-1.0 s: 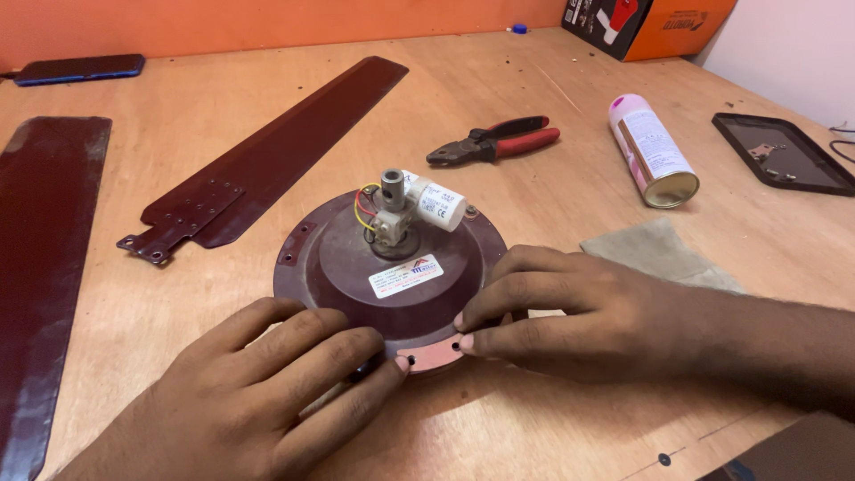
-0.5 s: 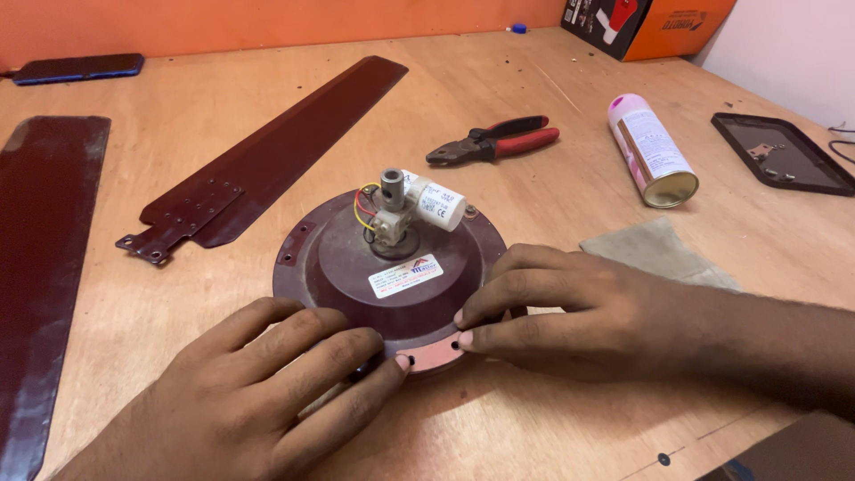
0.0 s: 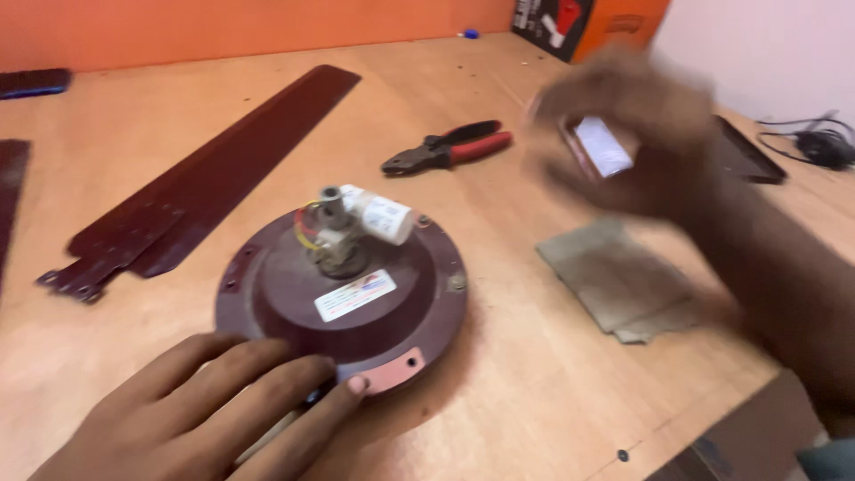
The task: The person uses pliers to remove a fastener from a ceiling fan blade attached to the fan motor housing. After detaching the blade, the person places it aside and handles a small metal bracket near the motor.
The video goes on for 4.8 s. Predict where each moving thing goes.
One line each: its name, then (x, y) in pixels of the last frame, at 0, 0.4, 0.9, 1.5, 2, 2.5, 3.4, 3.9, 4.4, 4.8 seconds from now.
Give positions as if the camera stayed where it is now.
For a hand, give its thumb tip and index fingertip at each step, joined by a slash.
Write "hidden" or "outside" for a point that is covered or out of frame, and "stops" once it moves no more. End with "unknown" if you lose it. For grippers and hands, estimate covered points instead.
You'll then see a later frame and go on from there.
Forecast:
left hand: (292, 437)/(336, 379) (320, 391)/(329, 356) unknown
right hand: (550, 158)/(554, 123) (703, 101)/(702, 88) (691, 144)/(684, 129) (707, 133)/(695, 125) (700, 138)/(715, 118) (711, 122)/(724, 109) (535, 362)/(520, 344) (444, 360)/(435, 339) (441, 355)/(429, 330) (446, 357)/(433, 331)

